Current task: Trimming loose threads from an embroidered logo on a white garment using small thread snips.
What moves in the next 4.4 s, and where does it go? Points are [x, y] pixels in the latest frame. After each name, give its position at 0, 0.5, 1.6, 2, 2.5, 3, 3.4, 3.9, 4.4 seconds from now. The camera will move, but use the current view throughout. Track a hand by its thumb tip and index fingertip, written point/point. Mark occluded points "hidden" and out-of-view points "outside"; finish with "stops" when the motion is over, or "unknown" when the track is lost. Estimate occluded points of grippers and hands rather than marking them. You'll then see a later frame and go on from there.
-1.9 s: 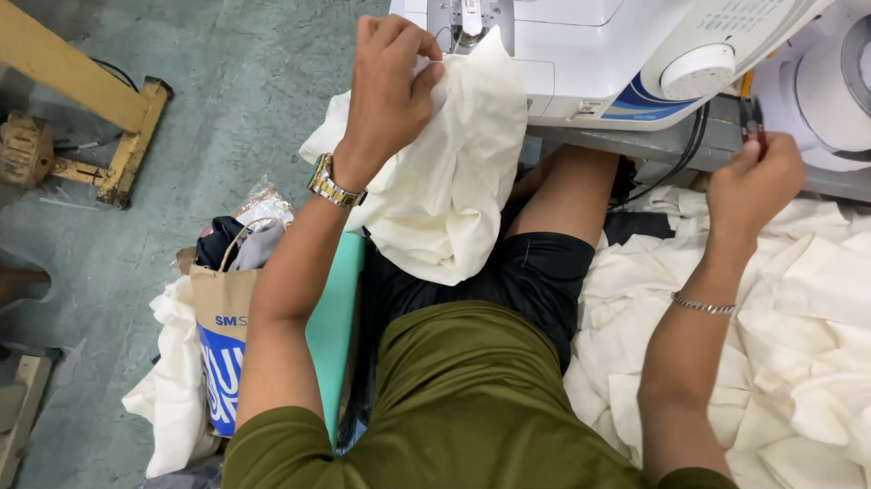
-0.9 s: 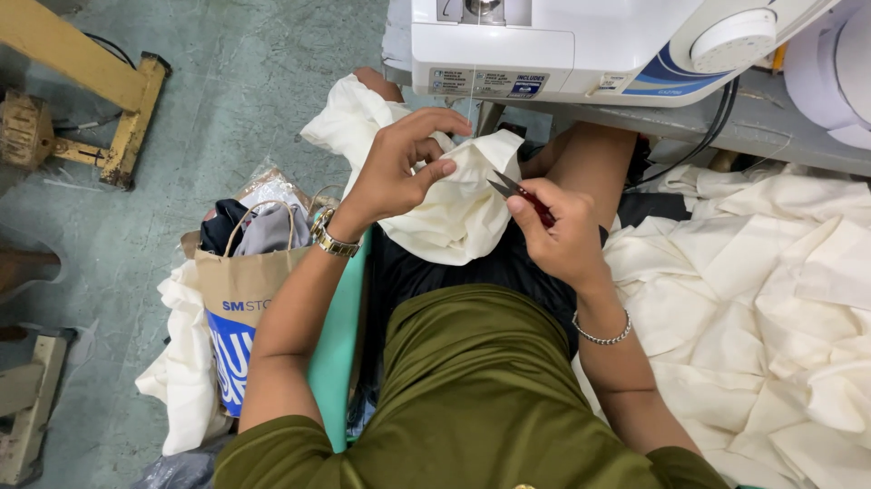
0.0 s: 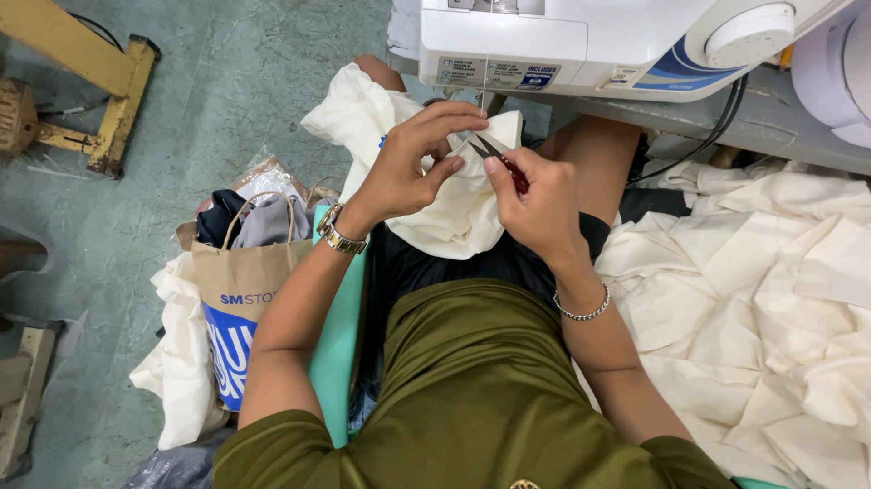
white garment with embroidered logo: [438, 201] [439, 201] [438, 199] [439, 191] [422, 176] [425, 174] [426, 164] [426, 166] [424, 146]
red-handled thread snips: [501, 162] [496, 155] [492, 152] [531, 144] [499, 189] [524, 224] [521, 239] [517, 256] [560, 260]
left hand: [458, 156]/[487, 124] [455, 154]/[487, 120] [456, 153]/[479, 114] [456, 147]/[474, 109] outside/[387, 35] [372, 16]/[376, 9] [574, 360]/[701, 296] [689, 427]/[821, 421] [556, 253]/[578, 218]
right hand: [488, 158]/[495, 171] [482, 148]/[487, 164] [478, 148]/[488, 165] [493, 150]/[527, 114] [486, 186]/[483, 184] [514, 215]/[505, 217] [506, 250]/[501, 246] [507, 261]/[500, 250] [543, 259]/[536, 251]

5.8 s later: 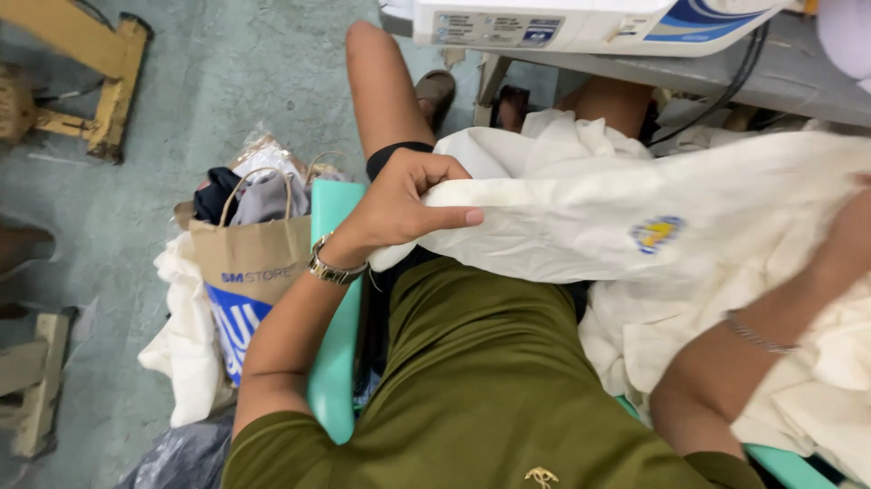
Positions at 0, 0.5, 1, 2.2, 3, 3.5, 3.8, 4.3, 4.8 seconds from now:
white garment with embroidered logo: [599, 211] [551, 186] [548, 184] [552, 187] [554, 187] [550, 178] [541, 184] [568, 178] [559, 183]
red-handled thread snips: hidden [528, 228] [509, 222] [516, 230] [512, 225] [527, 224] [543, 216] [552, 215] [527, 222]
left hand: [481, 219]/[479, 202] [463, 185]/[487, 165] [458, 179]/[468, 178] [473, 204]/[472, 178] [475, 211]/[480, 190] [465, 242]/[475, 235] [430, 228]/[457, 219] [501, 229]/[506, 233] [471, 187]/[495, 196]
right hand: [868, 177]/[855, 182] [523, 228]/[516, 230] [494, 216]/[498, 219] [512, 222]/[504, 235] [505, 217]/[502, 230] [504, 235]/[491, 208] [524, 218]/[525, 228] [529, 204]/[524, 209] [527, 215]/[509, 228]

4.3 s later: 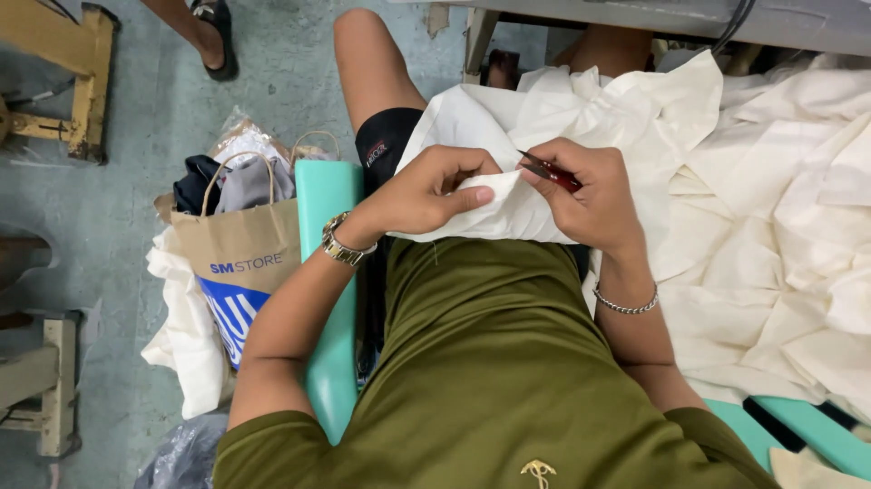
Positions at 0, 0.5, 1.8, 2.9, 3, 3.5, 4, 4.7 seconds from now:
white garment with embroidered logo: [565, 129] [556, 136] [550, 134] [550, 119] [549, 124] [549, 130] [540, 128] [539, 125]
red-handled thread snips: [550, 171] [525, 182] [527, 175] [542, 156] [538, 160] [510, 174] [533, 180] [529, 170]
left hand: [496, 190]/[503, 195] [461, 148]/[488, 156] [468, 158]/[488, 162] [476, 175]/[490, 180] [476, 172]/[489, 177] [484, 180]/[493, 176] [475, 171]/[492, 164] [473, 169]/[493, 162]
right hand: [524, 162]/[520, 168] [524, 174]/[506, 190] [519, 171]/[511, 176] [529, 159]/[510, 148] [540, 164]/[515, 160] [495, 178]/[506, 172] [516, 180]/[527, 167] [513, 172]/[526, 161]

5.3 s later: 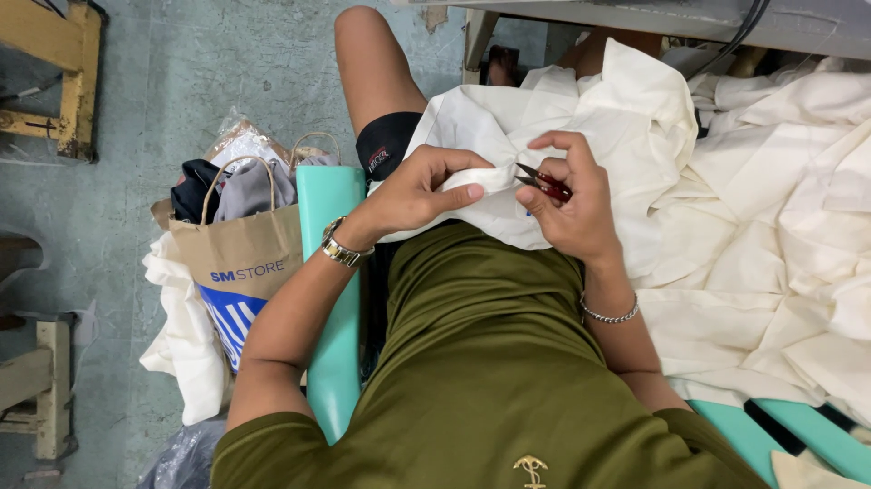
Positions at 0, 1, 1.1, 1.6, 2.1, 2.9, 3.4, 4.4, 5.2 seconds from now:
white garment with embroidered logo: [544, 125] [533, 147] [531, 147] [529, 144] [530, 148] [529, 145] [535, 159] stops
red-handled thread snips: [544, 183] [572, 181] [561, 181] [522, 188] [544, 195] [535, 189] [513, 228] [538, 205] [549, 202]
left hand: [486, 186]/[504, 181] [494, 181]/[505, 184] [492, 178]/[504, 179] [495, 190]/[509, 187] [485, 186]/[506, 178] [493, 202]/[517, 180] [491, 181]/[508, 189] [489, 202]/[513, 187] [479, 206]/[513, 173]
right hand: [513, 191]/[530, 152] [555, 178]/[551, 156] [550, 181]/[548, 165] [503, 190]/[525, 178] [526, 189]/[538, 187] [515, 181]/[528, 185] [483, 215]/[502, 221] [520, 192]/[528, 211] [528, 191]/[542, 210]

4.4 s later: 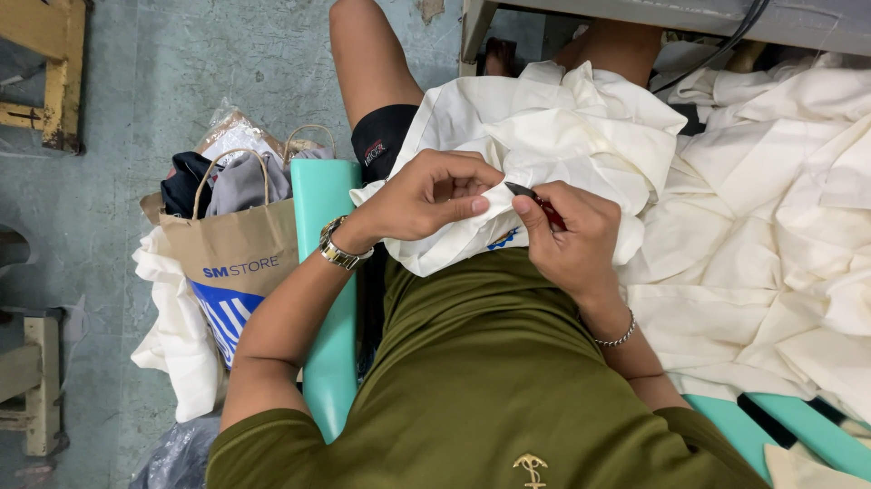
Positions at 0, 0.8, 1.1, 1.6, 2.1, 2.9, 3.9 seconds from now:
red-handled thread snips: [536, 202] [548, 200] [544, 199] [519, 222] [513, 237] [536, 179] [535, 183]
left hand: [487, 199]/[512, 184] [477, 202]/[512, 169] [476, 208]/[513, 173] [489, 205]/[522, 179] [499, 187]/[515, 178] [482, 174]/[509, 170] [485, 176]/[511, 173]
right hand: [518, 189]/[526, 208] [526, 188]/[540, 207] [527, 185]/[534, 209] [496, 208]/[514, 222] [479, 241]/[498, 226] [520, 176]/[529, 178] [517, 181]/[529, 183]

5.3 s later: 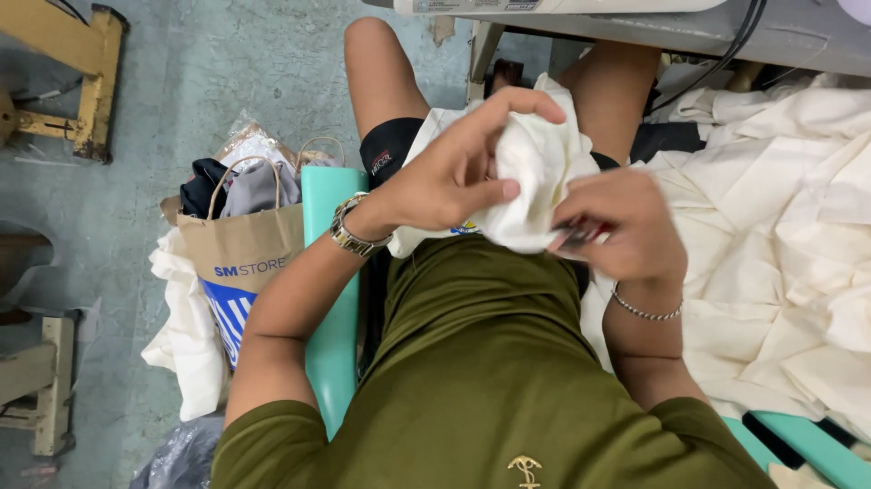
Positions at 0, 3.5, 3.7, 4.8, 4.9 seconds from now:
white garment with embroidered logo: [524, 170] [563, 205] [514, 211] [460, 212] [460, 212]
red-handled thread snips: [578, 234] hidden hidden [527, 187] [525, 192]
left hand: [522, 183]/[558, 122] [442, 140]/[443, 137] [465, 155]/[469, 144] [455, 158]/[455, 139] [452, 157]/[453, 139]

